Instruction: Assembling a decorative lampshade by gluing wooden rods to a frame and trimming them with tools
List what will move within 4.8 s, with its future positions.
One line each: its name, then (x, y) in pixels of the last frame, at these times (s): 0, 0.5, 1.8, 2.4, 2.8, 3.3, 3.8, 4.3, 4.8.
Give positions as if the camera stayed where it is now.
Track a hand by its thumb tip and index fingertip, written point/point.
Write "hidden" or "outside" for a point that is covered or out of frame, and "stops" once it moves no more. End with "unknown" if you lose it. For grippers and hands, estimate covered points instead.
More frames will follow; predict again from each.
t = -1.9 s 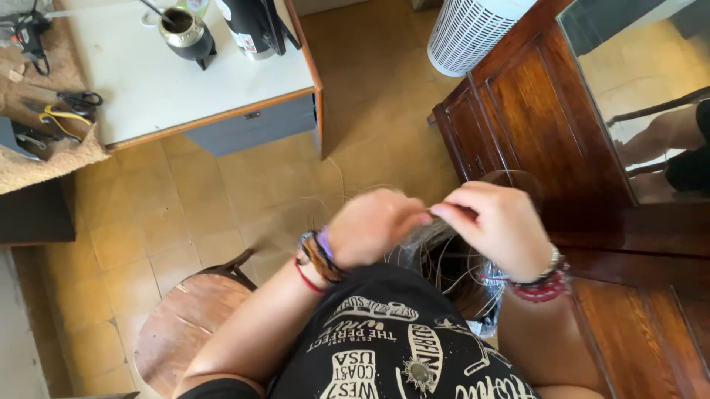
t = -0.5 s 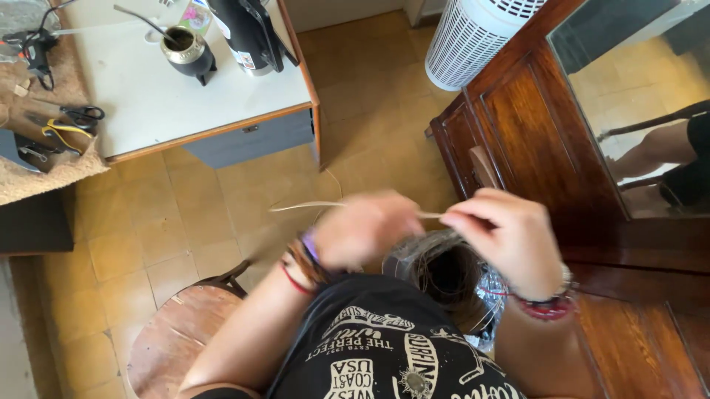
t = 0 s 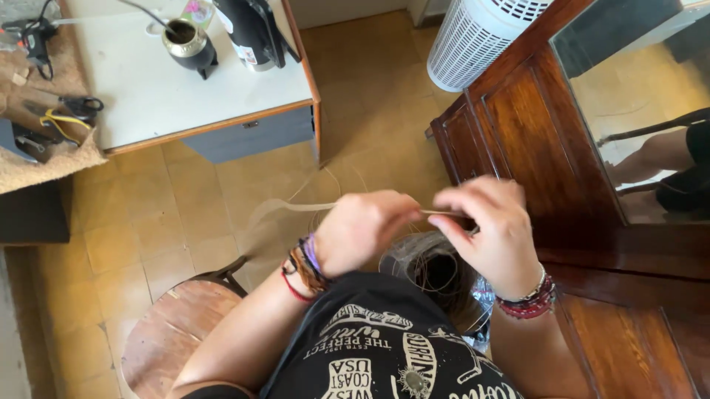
tan twine strand: (430, 212) (410, 217) (352, 164) (187, 66) (92, 53) outside outside (36, 103) (170, 86)
black-handled scissors: (74, 104) (74, 104) (74, 104) (74, 104) (74, 104) (74, 104) (99, 111) (96, 73) (146, 172)
left hand: (416, 216)/(417, 216) (384, 218)/(384, 217) (254, 169)/(247, 179) (136, 119)/(125, 129) (49, 67)/(71, 77) outside outside (17, 98)/(36, 105) (138, 76)/(160, 88)
right hand: (432, 216)/(433, 198) (445, 216)/(440, 181) (428, 160)/(426, 164) (225, 42)/(225, 43) (133, 28)/(132, 35) (31, 38)/(41, 50) (122, 120)/(114, 103) (109, 88)/(108, 68) (81, 190)/(139, 183)

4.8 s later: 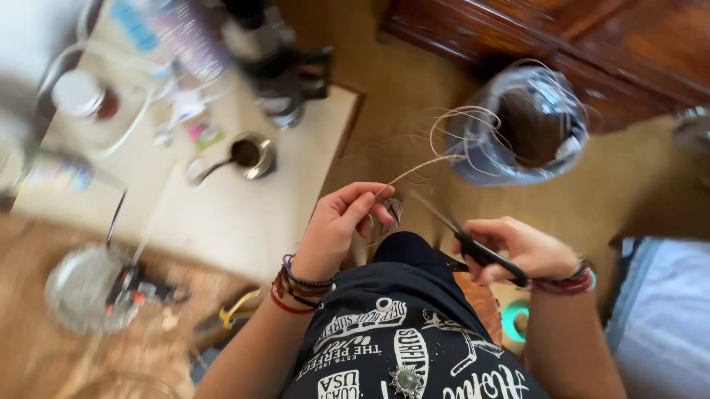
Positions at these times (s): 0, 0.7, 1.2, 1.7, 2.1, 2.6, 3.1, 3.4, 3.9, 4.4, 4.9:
tan twine strand: (402, 176) (578, 88) (616, 69) (623, 74) (621, 80) (604, 86) (599, 90) (590, 89) (532, 46) (392, 193) (269, 373)
black-handled scissors: (466, 242) (617, 121) (643, 103) (638, 98) (637, 98) (631, 98) (622, 101) (616, 95) (568, 67) (402, 177) (260, 273)
left hand: (372, 196)/(391, 187) (542, 93)/(559, 91) (600, 76)/(618, 73) (608, 80)/(624, 82) (606, 90)/(615, 90) (592, 97)/(614, 89) (591, 101)/(605, 98) (579, 93)/(591, 90) (535, 57)/(550, 44) (389, 209)/(390, 186) (285, 378)/(273, 358)
right hand: (478, 290)/(454, 257) (589, 156)/(594, 134) (612, 137)/(605, 120) (607, 139)/(602, 118) (605, 142)/(598, 120) (600, 141)/(592, 121) (589, 145)/(581, 125) (582, 136)/(581, 126) (543, 118)/(537, 96) (423, 177)/(388, 170) (278, 256)/(263, 254)

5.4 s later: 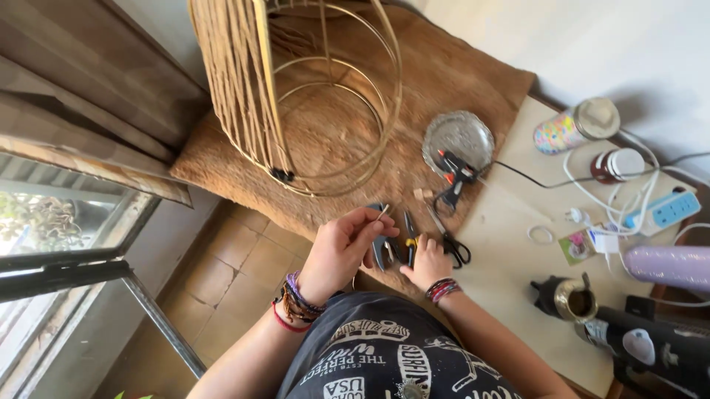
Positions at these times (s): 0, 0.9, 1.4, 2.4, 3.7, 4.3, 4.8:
tan twine strand: (383, 212) (393, 235) (319, 224) (285, 201) (274, 164) (296, 166) (298, 166)
yellow and black pliers: (412, 243) (436, 245) (357, 230) (319, 223) (359, 205) (341, 173) (348, 182)
left hand: (381, 225)/(392, 226) (387, 251)/(391, 244) (305, 238)/(307, 240) (250, 214)/(260, 206) (295, 173)/(290, 167) stops
right hand: (401, 271)/(425, 236) (462, 260)/(435, 225) (379, 237)/(367, 217) (343, 233)/(339, 222) (378, 230)/(381, 199) (391, 193)/(382, 165) (385, 194)/(379, 179)

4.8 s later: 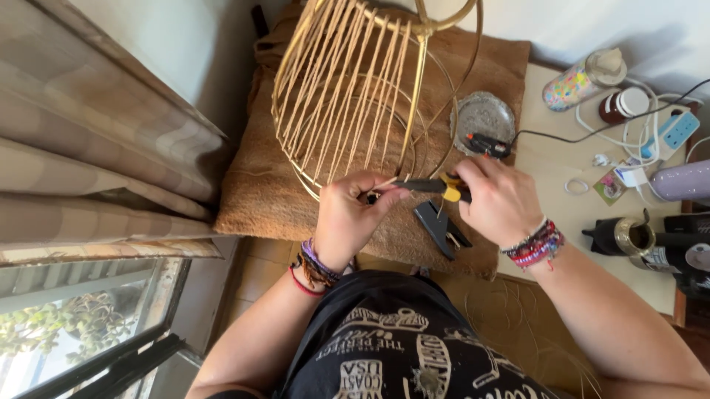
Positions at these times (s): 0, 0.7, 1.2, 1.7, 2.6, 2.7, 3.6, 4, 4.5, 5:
tan twine strand: (386, 185) (388, 188) (390, 190) (394, 190) (510, 191) (515, 188) (425, 178) (391, 77) (378, 57) (416, 70)
yellow and black pliers: (446, 187) (445, 182) (448, 188) (449, 190) (467, 216) (464, 212) hidden hidden hidden hidden
left hand: (407, 188)/(399, 186) (404, 192)/(402, 187) (404, 195)/(405, 189) (404, 193)/(409, 184) (496, 202)/(508, 188) (498, 198)/(512, 182) (419, 195)/(444, 175) outside outside (402, 17)/(425, 4)
right hand: (470, 188)/(459, 175) (473, 189)/(455, 165) (467, 193)/(453, 171) (467, 198)/(456, 185) (463, 236)/(481, 223) (463, 234)/(479, 220) (458, 158)/(455, 151) (438, 130)/(433, 119) (424, 105)/(414, 73) (415, 104)/(415, 99)

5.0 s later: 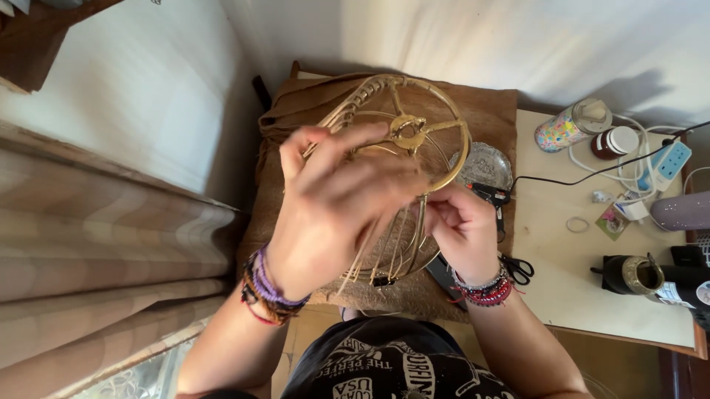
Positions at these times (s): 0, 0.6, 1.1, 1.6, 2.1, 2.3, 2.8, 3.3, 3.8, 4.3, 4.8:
tan twine strand: (419, 199) (413, 268) (423, 250) (433, 256) (441, 257) (441, 258) (432, 232) (458, 223) (469, 234) (477, 242) (465, 243)
left hand: (406, 190)/(425, 180) (405, 312)/(417, 301) (425, 285)/(424, 267) (443, 281)/(442, 276) (450, 267)/(446, 261) (452, 267)/(448, 262) (439, 266)/(451, 252) (478, 262)/(476, 232) (480, 247)/(476, 241) (477, 249)/(473, 243) (475, 255)/(472, 246)
right hand: (419, 207)/(419, 203) (408, 252)/(414, 249) (422, 246)/(428, 242) (428, 254)/(435, 259) (448, 260)/(444, 253) (447, 262)/(446, 256) (435, 227)/(435, 226) (451, 198)/(448, 199) (472, 234)/(468, 233) (484, 216)/(501, 208) (489, 212)/(500, 196)

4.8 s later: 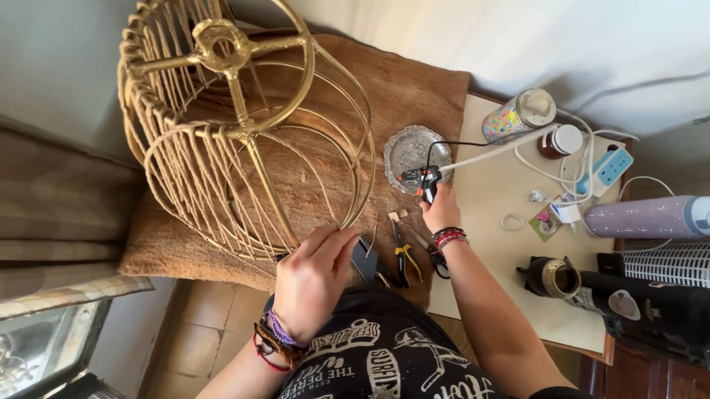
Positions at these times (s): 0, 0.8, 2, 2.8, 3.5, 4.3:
black and orange hot glue gun: (425, 178) (426, 225) (421, 223) (423, 220) (428, 185) (419, 194)
left hand: (353, 241)/(352, 231) (353, 244)/(355, 239) (354, 240)/(356, 234) (353, 242)/(354, 235) (353, 245)/(355, 239) (351, 255)/(355, 248)
right hand: (423, 202)/(437, 187) (411, 251)/(433, 244) (419, 239)/(434, 238) (424, 238)/(438, 239) (413, 202)/(418, 207) (345, 233)/(332, 224)

